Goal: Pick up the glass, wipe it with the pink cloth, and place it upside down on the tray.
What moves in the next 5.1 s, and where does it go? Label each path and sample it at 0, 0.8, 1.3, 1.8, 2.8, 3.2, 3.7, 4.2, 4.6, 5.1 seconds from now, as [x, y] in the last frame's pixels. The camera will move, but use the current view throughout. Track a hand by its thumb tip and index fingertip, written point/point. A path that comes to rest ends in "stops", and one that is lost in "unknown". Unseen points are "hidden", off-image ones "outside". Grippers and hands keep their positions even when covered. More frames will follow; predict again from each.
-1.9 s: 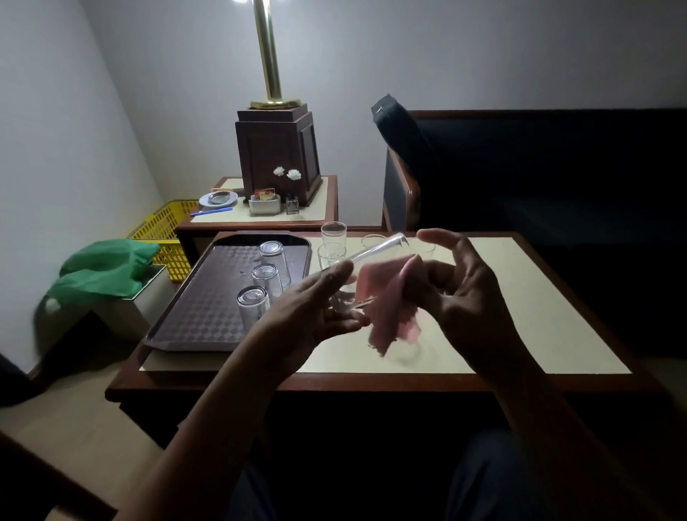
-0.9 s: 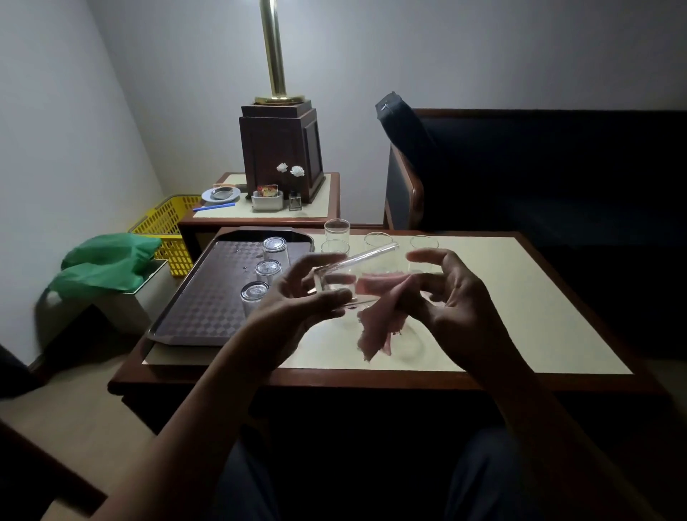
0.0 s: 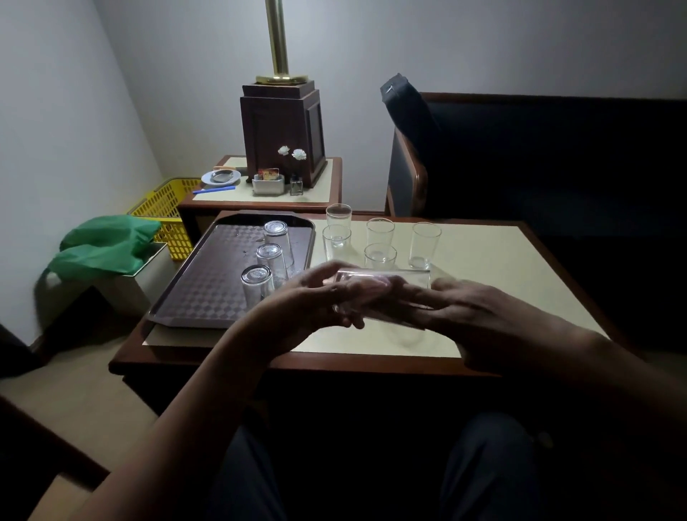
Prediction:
clear drinking glass: [381, 292] [386, 282] [381, 292] [366, 289] [382, 285] [382, 266] [364, 274] [352, 268] [360, 276] [357, 271]
pink cloth: [368, 288] [369, 278] [392, 293] [435, 240] [403, 267] [406, 274] [384, 278] [368, 259] [384, 250] [376, 262]
left hand: [360, 291]/[369, 281] [360, 294]/[368, 247] [353, 311]/[354, 271] [346, 297]/[341, 273] [365, 297]/[350, 267] [383, 286]/[352, 270] [364, 267]/[383, 263] [333, 245]/[368, 260] [340, 255]/[363, 263] [351, 243]/[361, 256]
right hand: [446, 320]/[375, 304] [398, 322]/[368, 287] [405, 323]/[382, 290] [423, 266]/[418, 244] [395, 254]/[382, 249] [414, 267]/[401, 253] [389, 263]/[399, 232] [371, 280]/[374, 253] [383, 267]/[395, 235] [378, 287]/[384, 259]

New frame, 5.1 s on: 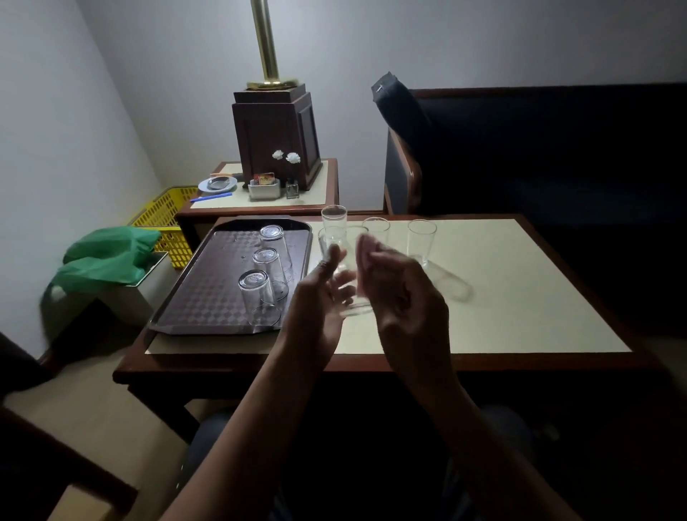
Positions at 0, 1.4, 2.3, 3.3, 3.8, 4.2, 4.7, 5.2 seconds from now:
clear drinking glass: [348, 271] [361, 297] [353, 275] [356, 279] [340, 270] [340, 273] [340, 277] [347, 272]
pink cloth: [365, 261] [391, 279] [372, 283] [392, 312] [376, 320] [370, 303] [363, 283] [382, 275]
left hand: [339, 243]/[352, 256] [363, 315]/[352, 268] [359, 259]/[365, 275] [361, 317]/[361, 262] [362, 261]/[366, 256] unknown
right hand: [368, 286]/[372, 258] [388, 250]/[367, 268] [370, 268]/[373, 229] [396, 269]/[363, 293] [369, 282]/[361, 270] unknown

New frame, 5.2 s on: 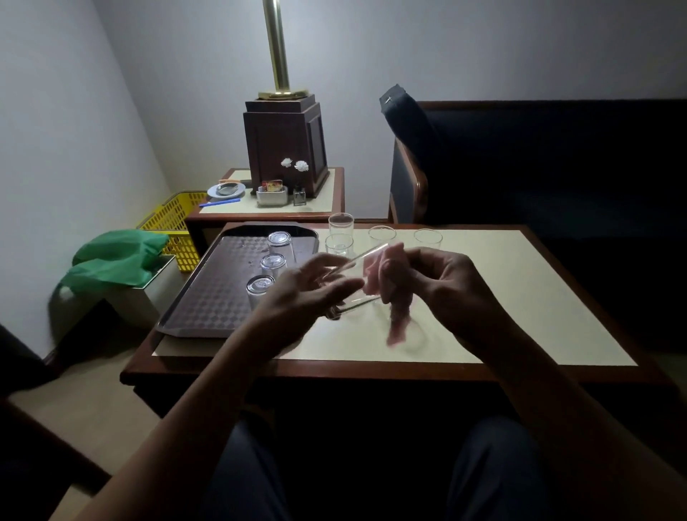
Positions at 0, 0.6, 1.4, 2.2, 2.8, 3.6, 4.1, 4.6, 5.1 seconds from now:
clear drinking glass: [360, 279] [355, 282] [245, 200] [288, 222] [292, 229] stops
clear drinking glass: [381, 276] [381, 276] [381, 276] [381, 276] [381, 276] [390, 294] [365, 274] [371, 269] [383, 261]
pink cloth: [391, 284] [384, 294] [378, 274] [392, 236] [417, 244] [441, 254] [383, 275] [397, 264] [408, 261]
left hand: [360, 287]/[354, 267] [347, 307]/[358, 264] [254, 217]/[234, 198] [297, 221]/[292, 212] [317, 211]/[306, 191] [405, 278]/[405, 275] [388, 318]/[374, 246] [373, 302]/[363, 240] [379, 286]/[360, 233]
right hand: [391, 262]/[382, 269] [386, 267]/[376, 277] [384, 257]/[374, 256] [400, 224]/[396, 222] [430, 229]/[423, 224] [454, 240]/[447, 233] [381, 282]/[375, 282] [401, 250]/[392, 257] [412, 255]/[406, 256]

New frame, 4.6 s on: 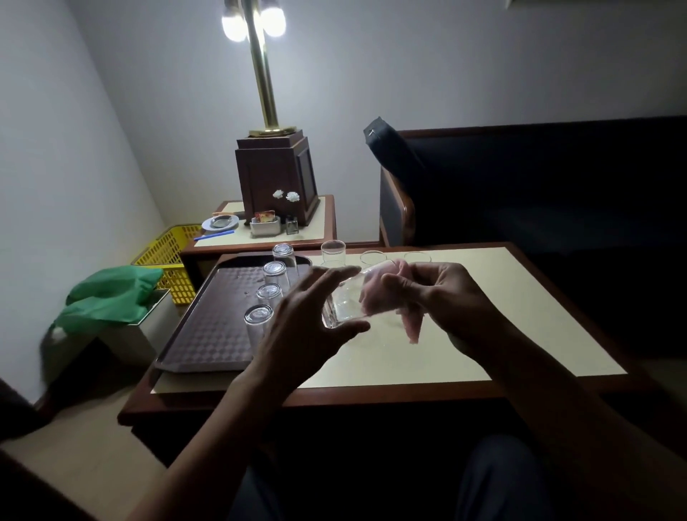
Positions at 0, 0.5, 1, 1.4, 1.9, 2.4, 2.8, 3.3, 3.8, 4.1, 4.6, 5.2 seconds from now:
clear drinking glass: [363, 295] [374, 287] [373, 288] [377, 295] [358, 313] [367, 320] [375, 323] [374, 329] [376, 319] [375, 318] [375, 327] [359, 321]
pink cloth: [386, 290] [397, 286] [391, 283] [397, 293] [399, 308] [377, 319] [370, 318] [367, 327] [367, 313] [370, 317] [359, 324] [391, 290]
left hand: [367, 327]/[354, 269] [371, 312]/[351, 262] [348, 284]/[358, 289] [348, 300]/[351, 294] [328, 308]/[342, 306] [336, 312]/[351, 305] [348, 321]/[359, 307] [348, 312]/[363, 320] [348, 322]/[354, 298] [350, 311]/[359, 305] [358, 338]/[359, 304] [337, 316]/[338, 308]
right hand: [389, 277]/[382, 283] [400, 281]/[396, 281] [395, 289]/[390, 284] [398, 294]/[395, 289] [414, 303]/[405, 294] [409, 339]/[396, 323] [416, 369]/[365, 340] [395, 363]/[354, 336] [383, 362]/[355, 310] [383, 346]/[362, 316] [388, 363]/[362, 317] [412, 310]/[393, 293]

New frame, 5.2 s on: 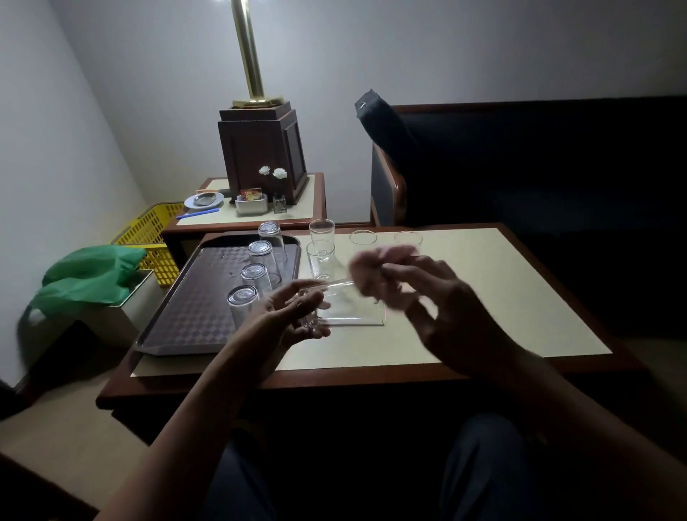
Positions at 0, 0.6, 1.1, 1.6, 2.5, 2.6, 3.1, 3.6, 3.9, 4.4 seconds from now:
clear drinking glass: [347, 302] [344, 279] [356, 304] [354, 290] [351, 273] [349, 280] [361, 286] [358, 291] [366, 265] [368, 288]
pink cloth: [380, 270] [388, 312] [378, 284] [391, 291] [373, 282] [377, 277] [379, 322] [386, 283] [378, 302] [386, 293]
left hand: [323, 296]/[325, 289] [322, 302]/[314, 261] [334, 299]/[335, 284] [351, 327]/[342, 274] [322, 278]/[356, 295] [326, 277]/[354, 300] [347, 303]/[343, 267] [337, 266]/[347, 288] [353, 305]/[334, 260] [368, 311]/[347, 284]
right hand: [401, 290]/[382, 273] [393, 286]/[384, 285] [384, 277]/[376, 263] [396, 269]/[383, 283] [368, 281]/[372, 241] [369, 291]/[378, 234] [379, 303]/[378, 263] [377, 319]/[368, 261] [380, 290]/[374, 260] [362, 265]/[391, 237]

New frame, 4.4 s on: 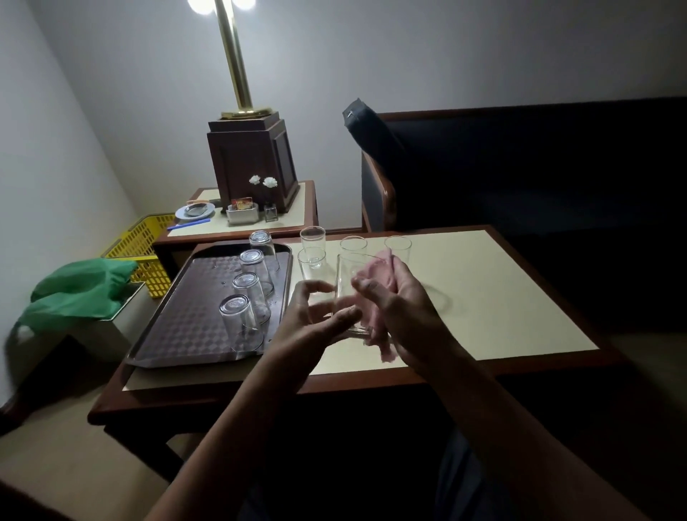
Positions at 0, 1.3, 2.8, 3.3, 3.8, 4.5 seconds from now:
clear drinking glass: [357, 293] [346, 279] [342, 291] [341, 300] [332, 300] [259, 290]
pink cloth: [375, 298] [360, 260] [383, 323] [371, 317] [361, 307] [355, 310]
left hand: [357, 316]/[336, 290] [328, 262]/[330, 272] [319, 321]/[317, 268] [327, 307]/[324, 274] [321, 289]/[326, 289] [266, 291]/[234, 280]
right hand: [350, 271]/[378, 243] [359, 305]/[342, 276] [361, 308]/[358, 266] [364, 270]/[350, 291] [351, 319]/[343, 277] [356, 295]/[345, 292]

